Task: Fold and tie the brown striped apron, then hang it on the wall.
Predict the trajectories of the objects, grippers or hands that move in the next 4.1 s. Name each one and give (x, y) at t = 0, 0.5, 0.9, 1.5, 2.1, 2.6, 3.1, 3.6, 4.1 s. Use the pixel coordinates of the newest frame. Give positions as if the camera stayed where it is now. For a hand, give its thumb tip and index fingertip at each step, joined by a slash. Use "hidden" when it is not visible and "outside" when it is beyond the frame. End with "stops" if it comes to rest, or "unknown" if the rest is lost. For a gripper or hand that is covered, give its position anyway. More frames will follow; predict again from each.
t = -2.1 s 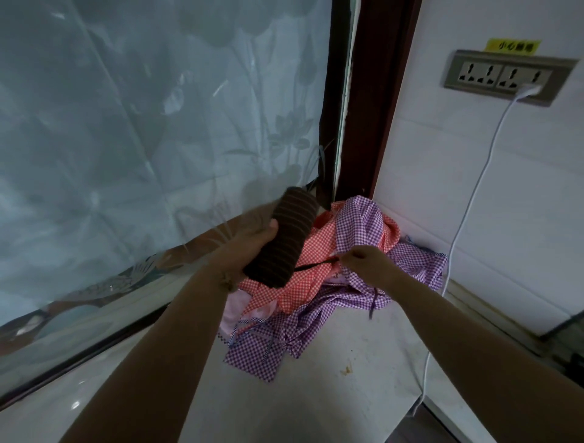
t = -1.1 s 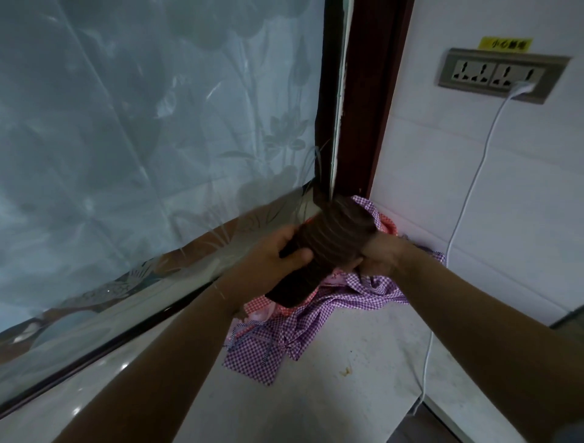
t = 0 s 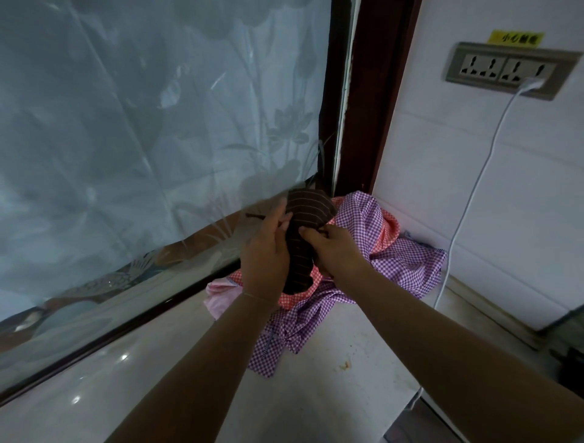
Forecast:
brown striped apron: (302, 241) (293, 247) (293, 282) (289, 282) (297, 267) (308, 257) (306, 258) (322, 251) (331, 220)
left hand: (281, 219)/(280, 195) (292, 214)/(303, 215) (294, 232)/(304, 243) (311, 245)/(307, 251) (293, 231)/(298, 241) (298, 230)/(306, 228) (316, 222)/(327, 212) (328, 211)/(335, 201) (327, 190)/(314, 199)
right hand: (301, 228)/(301, 236) (304, 239)/(304, 244) (301, 239)/(302, 248) (295, 232)/(297, 239) (306, 218)/(308, 219) (296, 233)/(305, 233) (317, 218)/(306, 223) (335, 208)/(324, 215) (350, 179)/(354, 192)

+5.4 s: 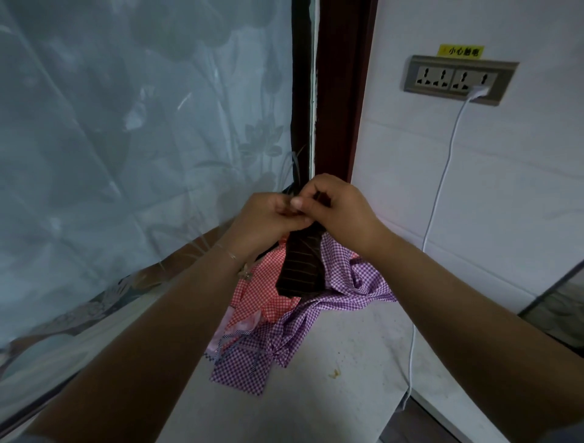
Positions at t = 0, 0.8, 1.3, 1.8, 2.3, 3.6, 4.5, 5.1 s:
brown striped apron: (304, 247) (304, 245) (302, 257) (297, 252) (304, 234) (298, 219) (324, 188) (448, 150)
left hand: (312, 220)/(309, 218) (292, 220)/(295, 213) (298, 229)/(302, 225) (297, 222)/(303, 217) (305, 208)/(301, 207) (306, 184)/(303, 187) (316, 200)/(333, 189) (444, 163)/(450, 143)
right hand: (294, 199)/(299, 203) (296, 218)/(304, 224) (301, 218)/(310, 231) (311, 207)/(310, 214) (313, 207)/(301, 202) (309, 198)/(319, 196) (336, 205)/(339, 190) (462, 145)/(472, 116)

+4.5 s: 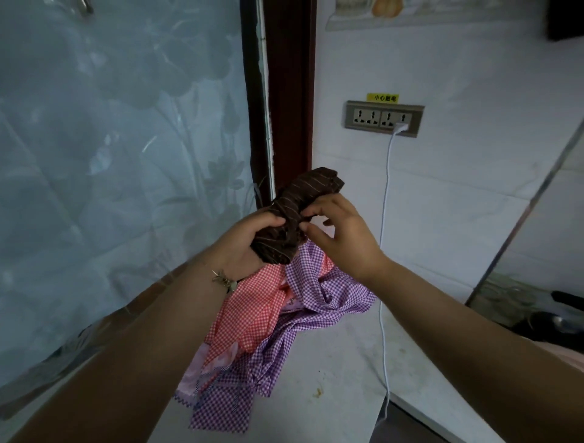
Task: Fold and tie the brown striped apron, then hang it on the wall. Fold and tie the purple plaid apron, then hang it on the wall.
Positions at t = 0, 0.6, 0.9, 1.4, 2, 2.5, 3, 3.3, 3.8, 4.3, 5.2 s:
brown striped apron: (292, 212) (385, 175) (435, 125) (464, 44) outside outside outside outside (502, 9) hidden hidden
purple plaid apron: (308, 309) (308, 309) (308, 309) (308, 309) (308, 309) (308, 309) (308, 309) (308, 309) (308, 309) (307, 303) (305, 346)
left hand: (286, 222)/(299, 212) (383, 184)/(385, 169) (424, 126)/(434, 100) outside outside outside outside outside (355, 189)/(354, 183) (292, 280)/(292, 280) (235, 342)/(237, 355)
right hand: (303, 225)/(304, 213) (394, 170)/(397, 149) (447, 122)/(453, 123) (474, 42)/(471, 54) outside outside outside outside (367, 197)/(366, 193) (323, 308)/(317, 293) (307, 328)/(325, 314)

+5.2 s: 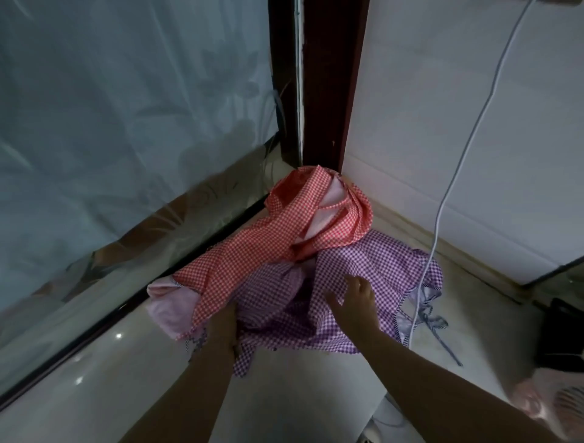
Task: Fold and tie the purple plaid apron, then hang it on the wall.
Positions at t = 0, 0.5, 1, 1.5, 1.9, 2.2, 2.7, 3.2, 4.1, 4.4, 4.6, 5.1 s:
purple plaid apron: (319, 297) (308, 309) (294, 353) (251, 399) outside outside outside outside outside outside (4, 376) hidden
left hand: (236, 298)/(240, 308) (209, 279)/(205, 283) (265, 267)/(269, 272) (249, 232)/(259, 239) (173, 220)/(154, 215) (266, 294)/(260, 275) (162, 193)/(168, 214) (122, 143)/(132, 150) (71, 127)/(98, 140) outside outside unknown
right hand: (323, 292)/(346, 275) (338, 310)/(335, 309) (293, 312)/(315, 288) (280, 341)/(329, 297) (305, 273)/(313, 260) (295, 238)/(289, 236) (292, 196)/(312, 169) (188, 240)/(199, 229) (108, 188)/(152, 207) (145, 241)/(177, 173) outside unknown

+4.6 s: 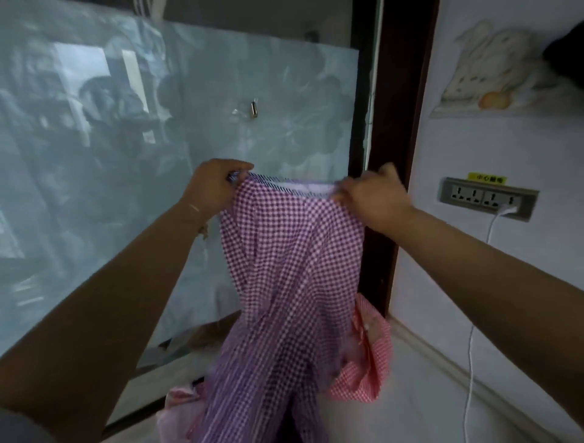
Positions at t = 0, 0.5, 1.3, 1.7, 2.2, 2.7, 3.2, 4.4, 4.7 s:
purple plaid apron: (287, 306) (278, 280) (334, 303) (346, 319) (342, 330) (344, 335) (347, 338) (350, 344) (352, 326)
left hand: (247, 175)/(250, 170) (211, 116)/(224, 112) (309, 154)/(312, 152) (307, 167)/(303, 164) (330, 217)/(331, 217) (329, 205)/(319, 199) (330, 215)/(324, 216) (334, 259)/(333, 262) (325, 305)/(321, 314)
right hand: (332, 187)/(344, 186) (306, 175)/(314, 174) (302, 156)/(316, 135) (300, 175)/(313, 194) (330, 157)/(316, 166) (331, 164)/(320, 175) (331, 171)/(321, 183) (331, 179)/(324, 191) (369, 148)/(357, 156)

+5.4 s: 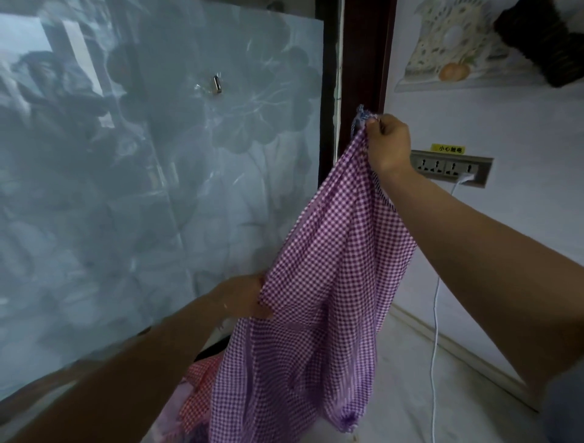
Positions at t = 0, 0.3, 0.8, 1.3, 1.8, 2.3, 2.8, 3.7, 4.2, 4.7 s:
purple plaid apron: (319, 301) (320, 303) (322, 314) (325, 317) (325, 317) (326, 312) (325, 315) (309, 323) (311, 331) (302, 321)
left hand: (284, 315)/(285, 288) (273, 298)/(264, 304) (292, 336)/(284, 333) (298, 342)/(296, 340) (300, 308)/(306, 319) (295, 323)/(300, 322) (292, 306)/(294, 301) (236, 277)/(245, 275) (245, 296)/(257, 298) (216, 253)/(222, 256)
right hand: (373, 120)/(364, 133) (373, 133)/(365, 143) (354, 134)/(348, 143) (361, 145)/(353, 151) (356, 147)/(347, 154) (350, 150)/(341, 157) (353, 157)/(343, 163) (396, 193)/(387, 198) (375, 187)/(373, 188) (389, 188)/(385, 191)

